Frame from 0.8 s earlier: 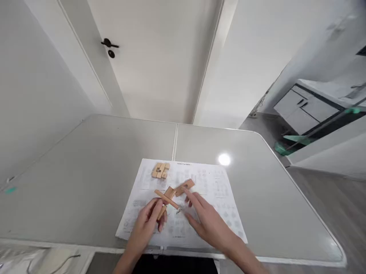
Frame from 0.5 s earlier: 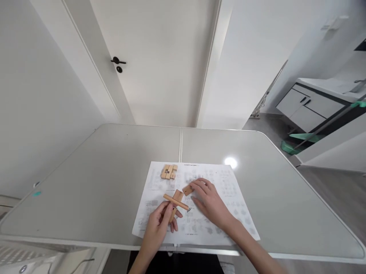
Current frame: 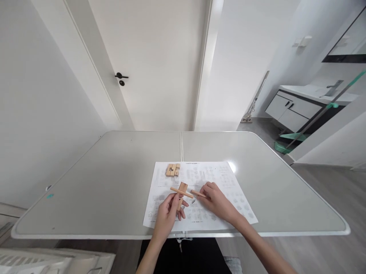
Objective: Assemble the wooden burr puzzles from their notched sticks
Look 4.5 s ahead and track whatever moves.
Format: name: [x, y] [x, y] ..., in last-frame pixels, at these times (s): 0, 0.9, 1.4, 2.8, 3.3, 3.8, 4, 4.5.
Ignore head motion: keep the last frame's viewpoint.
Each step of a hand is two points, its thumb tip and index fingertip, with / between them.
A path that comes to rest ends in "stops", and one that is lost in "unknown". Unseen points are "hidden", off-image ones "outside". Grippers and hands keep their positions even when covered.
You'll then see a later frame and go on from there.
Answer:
flat dark notched wooden slat: [199, 195] [206, 204] [193, 195] [183, 195] [184, 191] stops
left hand: [179, 195]/[184, 197] [178, 194]/[181, 196] [175, 194]/[180, 197] [178, 200]/[184, 209] [181, 203]/[184, 196] [182, 204]/[185, 198] [182, 205]/[184, 201] [178, 200]/[183, 192]
right hand: [199, 195]/[203, 199] [215, 197]/[208, 199] [205, 196]/[201, 200] [191, 198]/[188, 192] [191, 197]/[191, 196] [190, 198]/[193, 198] stops

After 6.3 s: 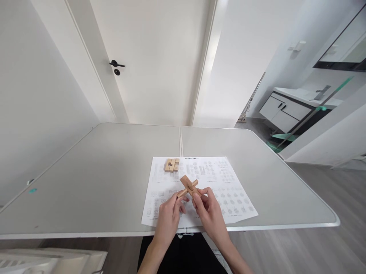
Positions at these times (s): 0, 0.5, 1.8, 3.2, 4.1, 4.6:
dark wooden cross puzzle: [188, 189] [188, 190] [222, 164] stops
light notched wooden stick: [168, 164] [168, 164] [168, 164] [174, 162] [175, 166] [179, 160]
light notched wooden stick: [177, 164] [177, 164] [177, 164] [185, 153] [183, 161] [179, 157]
left hand: [182, 197]/[189, 194] [182, 197]/[189, 193] [188, 199]/[189, 199] [180, 172]/[176, 157] [184, 174]/[182, 163] [184, 169]/[179, 158]
right hand: [195, 195]/[198, 200] [194, 197]/[195, 202] [225, 169]/[230, 170] [183, 162]/[186, 154] [179, 165]/[181, 165] [183, 158]/[183, 160]

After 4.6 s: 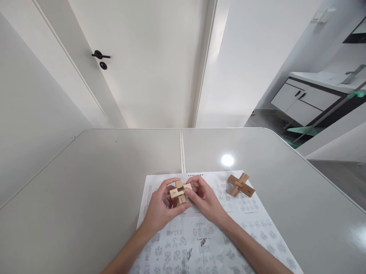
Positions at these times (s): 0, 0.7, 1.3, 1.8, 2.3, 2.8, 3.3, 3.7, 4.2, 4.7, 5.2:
light notched wooden stick: [180, 190] [179, 189] [180, 191] [167, 181] [172, 184] [173, 185] [174, 184] [174, 184] [175, 187] [179, 190] [178, 193]
light notched wooden stick: [181, 191] [179, 191] [179, 191] [165, 179] [169, 182] [172, 183] [173, 182] [172, 181] [172, 184] [175, 186] [174, 191]
light notched wooden stick: [179, 201] [179, 201] [179, 201] [176, 201] [175, 208] [179, 214] [183, 207] [190, 193] [186, 191] [184, 191] [181, 195]
left hand: [189, 203]/[181, 182] [189, 205]/[181, 184] [190, 207]/[183, 186] [175, 185]/[168, 172] [180, 190]/[173, 174] [183, 193]/[175, 176] [184, 193]/[176, 176] [183, 193]/[176, 177] [184, 197]/[175, 178] [184, 201]/[177, 179] [186, 204]/[181, 182]
right hand: [187, 188]/[187, 187] [185, 190]/[187, 188] [186, 189]/[187, 188] [182, 198]/[182, 193] [179, 202]/[177, 196] [183, 209]/[188, 211] [188, 209]/[189, 211] [193, 193]/[186, 188] [186, 192]/[187, 187] [188, 196]/[185, 188] [187, 198]/[182, 192]

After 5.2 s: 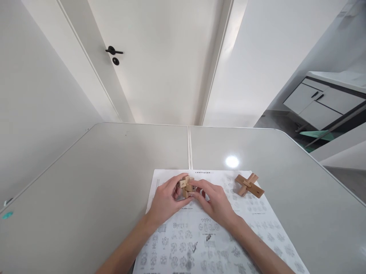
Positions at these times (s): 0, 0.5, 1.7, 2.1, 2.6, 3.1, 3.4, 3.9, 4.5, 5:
light notched wooden stick: [185, 187] [186, 185] [189, 187] [209, 173] [228, 176] stops
left hand: [192, 197]/[188, 176] [194, 196]/[188, 174] [195, 199]/[192, 174] [183, 178]/[182, 175] [183, 178]/[183, 179] [165, 177]/[166, 177] [157, 199]/[157, 197] [147, 214]/[148, 209] [149, 215]/[149, 209] [150, 218]/[150, 212]
right hand: [194, 192]/[189, 186] [197, 186]/[194, 180] [196, 182]/[199, 200] [213, 172]/[212, 184] [226, 228]/[226, 239] [229, 231]/[228, 240] [231, 234]/[229, 241] [233, 232]/[230, 239] [234, 231]/[231, 237] [235, 233]/[232, 239]

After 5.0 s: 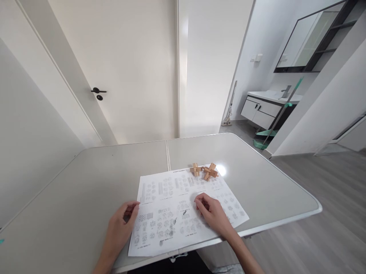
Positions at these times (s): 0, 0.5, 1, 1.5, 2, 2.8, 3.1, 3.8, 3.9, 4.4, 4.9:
dark wooden cross puzzle: [210, 171] [210, 171] [210, 171] [210, 171] [210, 173] [189, 211] [192, 212] [192, 211] [192, 211] [190, 216] [189, 217]
left hand: [139, 206]/[139, 206] [138, 207]/[139, 206] [137, 208]/[138, 208] [137, 208]/[139, 207] [138, 209]/[139, 209] [172, 213]/[173, 211] [181, 210]/[183, 211] [182, 210]/[183, 213] [183, 211]/[183, 215] [186, 219]/[180, 197] [189, 224]/[185, 204]
right hand: [196, 199]/[198, 207] [196, 199]/[197, 207] [196, 200]/[197, 207] [199, 196]/[198, 199] [212, 173]/[213, 178] [199, 204]/[202, 216] [200, 204]/[202, 217] [200, 204]/[197, 210] [200, 203]/[197, 210] [198, 205]/[195, 215] [198, 206]/[195, 212]

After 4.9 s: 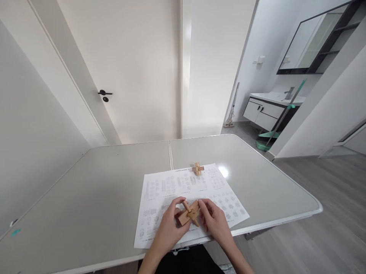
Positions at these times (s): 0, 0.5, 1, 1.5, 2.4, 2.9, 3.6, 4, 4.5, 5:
left hand: [191, 219]/[187, 201] [187, 214]/[180, 198] [197, 230]/[184, 197] [197, 232]/[186, 198] [194, 226]/[186, 199] [194, 227]/[187, 200] [193, 227]/[186, 198] [195, 228]/[187, 200] [196, 230]/[187, 200] [196, 232]/[189, 200]
right hand: [200, 202]/[197, 208] [193, 217]/[190, 214] [198, 212]/[191, 211] [198, 214]/[192, 214] [198, 213]/[195, 215] [199, 213]/[197, 215] [200, 212]/[197, 213] [198, 212]/[196, 212] [200, 209]/[194, 208] [199, 208]/[194, 213]

